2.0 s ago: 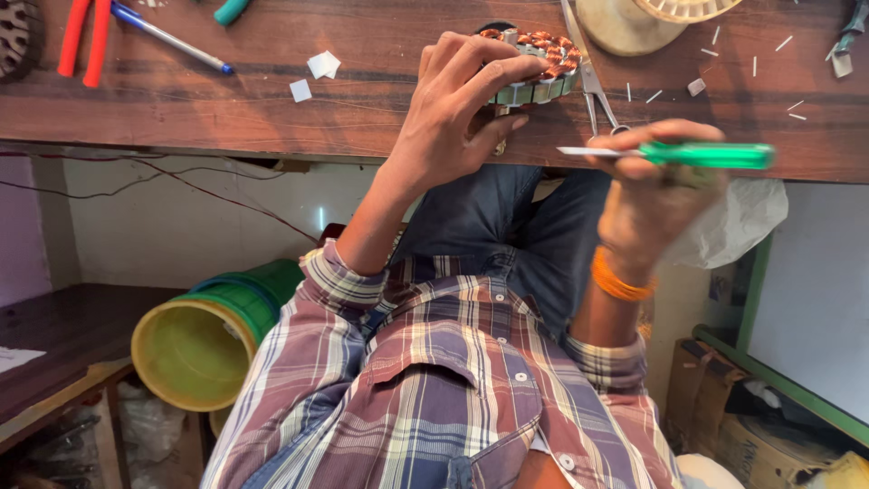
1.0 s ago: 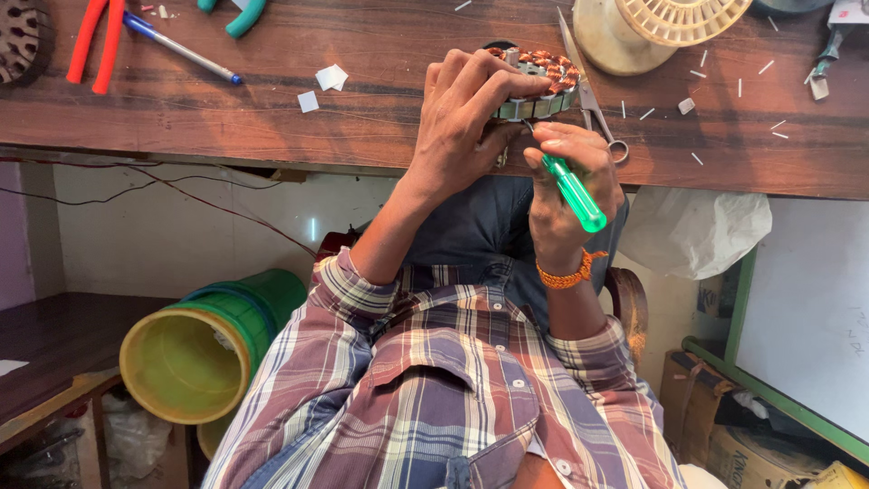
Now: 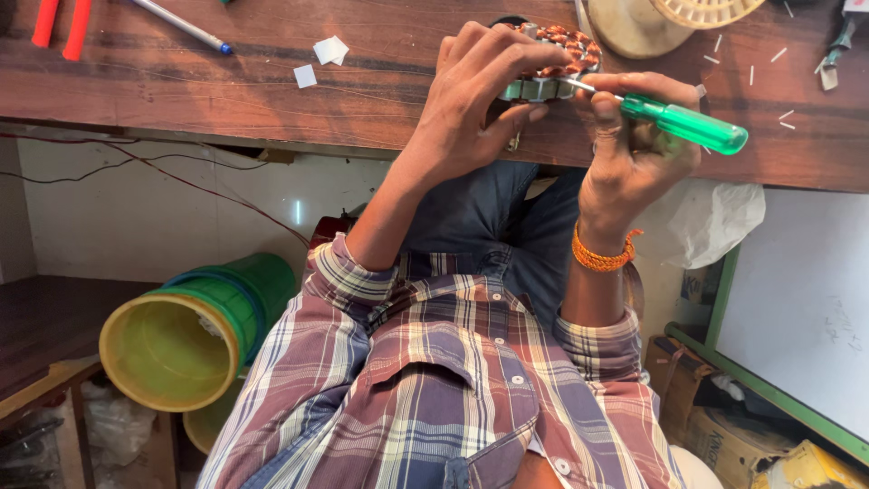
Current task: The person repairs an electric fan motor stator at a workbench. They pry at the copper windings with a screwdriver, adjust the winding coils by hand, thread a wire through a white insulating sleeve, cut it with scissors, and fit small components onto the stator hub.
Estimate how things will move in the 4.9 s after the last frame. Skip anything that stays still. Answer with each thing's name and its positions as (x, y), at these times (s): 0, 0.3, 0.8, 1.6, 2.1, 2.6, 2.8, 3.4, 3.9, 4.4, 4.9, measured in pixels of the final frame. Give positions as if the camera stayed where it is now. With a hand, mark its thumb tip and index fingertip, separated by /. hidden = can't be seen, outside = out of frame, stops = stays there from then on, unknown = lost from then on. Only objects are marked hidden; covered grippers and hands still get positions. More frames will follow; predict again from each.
copper-wound stator with shaft: (546, 64) (549, 67) (544, 67) (541, 69) (535, 67) (529, 52) (518, 55) (522, 60) (527, 59) (523, 62) (531, 60)
green-handled screwdriver: (659, 115) (657, 130) (646, 131) (650, 103) (656, 133) (734, 160) (717, 163) (640, 119) (643, 93) (637, 70) (649, 81)
left hand: (546, 108)/(562, 50) (549, 115)/(562, 48) (550, 117)/(564, 64) (542, 121)/(565, 62) (498, 111)/(530, 40) (497, 85)/(521, 28) (504, 84)/(527, 34) (526, 119)/(545, 51) (529, 109)/(555, 10) (523, 105)/(552, 48) (528, 104)/(555, 44)
right hand: (599, 93)/(631, 83) (595, 106)/(626, 95) (588, 101)/(618, 90) (592, 81)/(616, 70) (613, 112)/(630, 103) (704, 137)/(722, 129) (683, 145)/(699, 136) (601, 94)/(615, 90) (594, 73)/(616, 63) (570, 66)/(599, 46) (583, 68)/(607, 53)

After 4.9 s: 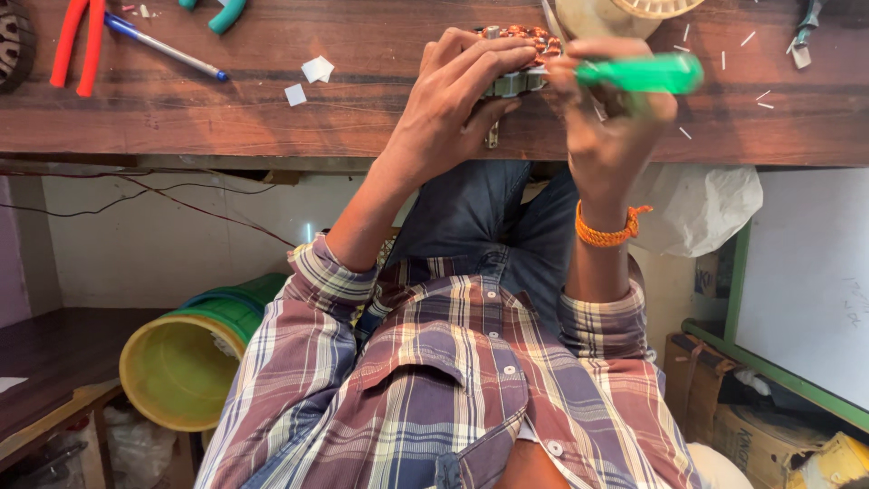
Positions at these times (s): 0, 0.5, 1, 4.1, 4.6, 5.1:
green-handled screwdriver: (621, 73) (607, 118) (558, 152) (682, 262) (696, 275) (693, 263)
right hand: (556, 66)/(578, 51) (561, 98)/(580, 88) (525, 123)/(538, 115) (673, 245)/(668, 241) (694, 247)/(692, 250) (689, 237)/(689, 232)

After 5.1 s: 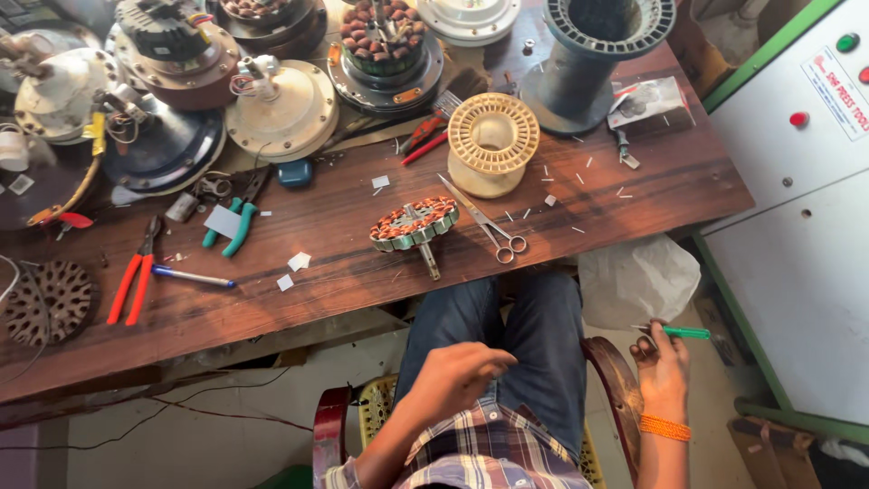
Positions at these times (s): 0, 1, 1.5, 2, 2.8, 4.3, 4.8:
green-handled screwdriver: (673, 331) (663, 326) (655, 322) (652, 319) (636, 323) (665, 212) (642, 223)
left hand: (494, 372)/(507, 360) (497, 370)/(508, 359) (497, 358)/(507, 350) (497, 358)/(506, 350) (535, 367)/(545, 361) (381, 287)/(385, 267) (312, 255)/(321, 243)
right hand: (656, 309)/(655, 305) (636, 309)/(634, 307) (628, 299)/(626, 292) (623, 299)/(622, 293) (608, 306)/(607, 297) (661, 199)/(667, 185) (663, 213)/(651, 202)

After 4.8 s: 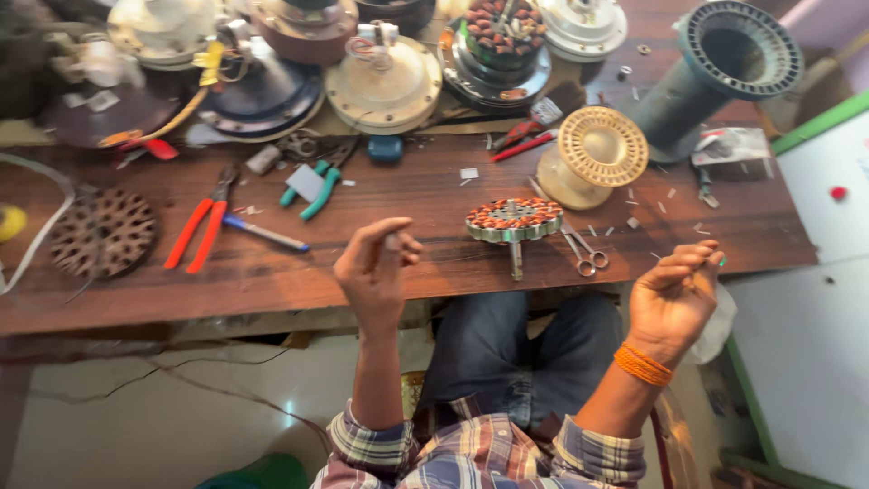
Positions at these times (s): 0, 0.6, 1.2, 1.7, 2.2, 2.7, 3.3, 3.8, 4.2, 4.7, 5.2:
green-handled screwdriver: (717, 261) (732, 254) (689, 259) (750, 289) (755, 331) (675, 309) (665, 210) (636, 187) stops
large dark grey spool: (709, 79) (709, 79) (709, 79) (709, 79) (709, 79) (709, 79) (709, 79) (709, 79) (709, 79) (691, 86) (775, 63)
left hand: (393, 233)/(403, 223) (359, 235)/(364, 225) (380, 260)/(387, 248) (458, 267)/(466, 256) (433, 266)/(441, 257) (445, 269)/(453, 259) (452, 290)/(459, 272) (334, 186)/(336, 177) (386, 193)/(386, 193) (427, 288)/(424, 276) (422, 298)/(419, 291)
right hand: (725, 256)/(716, 243) (745, 265)/(730, 249) (657, 252)/(670, 240) (716, 276)/(715, 275) (728, 289)/(734, 292) (659, 305)/(643, 276) (633, 225)/(652, 239) (693, 41)/(685, 79) outside (706, 76)/(754, 47) (868, 36)/outside

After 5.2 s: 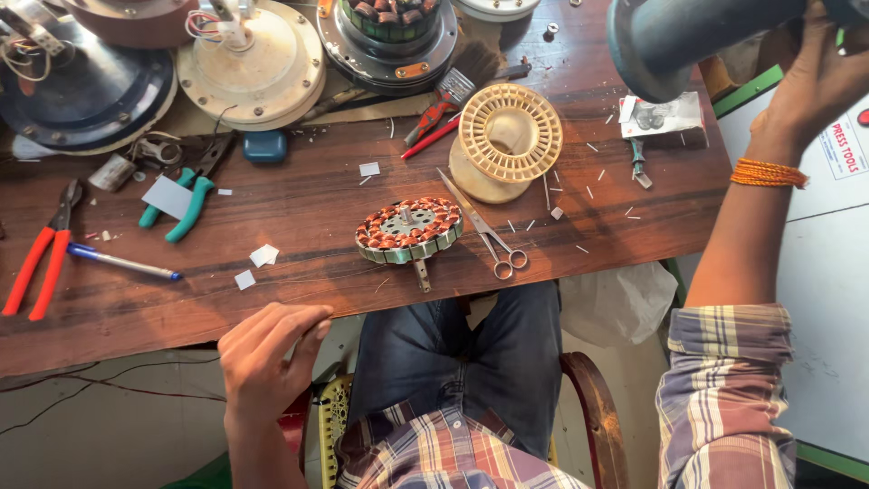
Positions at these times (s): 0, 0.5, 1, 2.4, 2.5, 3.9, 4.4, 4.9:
copper-wound stator with shaft: (409, 231) (409, 231) (409, 231) (409, 231) (409, 231) (584, 236) (567, 247) (465, 172)
steel scissors: (482, 227) (482, 227) (482, 227) (518, 217) (534, 212) (553, 214) stops
cream plastic spool: (505, 143) (505, 143) (505, 143) (505, 143) (505, 143) (505, 143) (458, 188) (435, 226)
large dark grey spool: (706, 20) (639, 46) (580, 105) stops
left hand: (327, 315)/(322, 310) (353, 306)/(351, 299) (356, 291)/(353, 284) (386, 290)/(389, 220) (383, 292)/(391, 221) (437, 212)/(425, 158) (418, 182)/(396, 149) (383, 192)/(382, 157)
right hand: outside (667, 25)/outside (648, 204)/(642, 205) (537, 233)/(534, 224) (557, 228)/(555, 221) (606, 266)/(593, 236) (598, 259)/(572, 234) (528, 163)/(503, 137)

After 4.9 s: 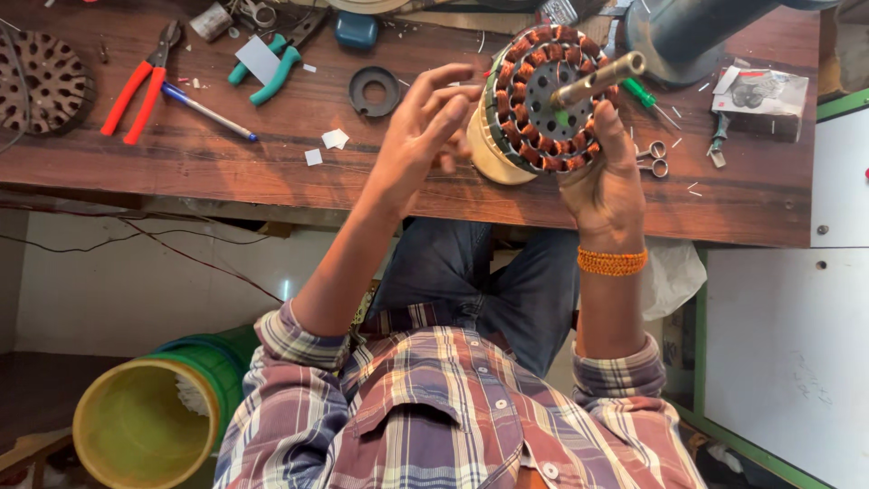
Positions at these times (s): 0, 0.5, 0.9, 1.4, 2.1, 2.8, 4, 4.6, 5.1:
copper-wound stator with shaft: (550, 99) (552, 113) (536, 110) (532, 108) (524, 128) (528, 120) (508, 103) (514, 120) (517, 124)
left hand: (459, 105)/(464, 71) (502, 108)/(501, 66) (486, 101)/(492, 69) (529, 177)/(460, 77) (535, 145)/(527, 82) (534, 106)/(528, 69) (473, 91)/(492, 41) (478, 108)/(498, 74) (493, 121)/(473, 51)
right hand: (610, 110)/(591, 78) (578, 133)/(573, 118) (569, 115)/(567, 117) (611, 107)/(579, 65) (602, 199)/(596, 185) (670, 229)/(665, 219) (584, 149)/(576, 141) (621, 112)/(623, 115) (577, 133)/(584, 137)

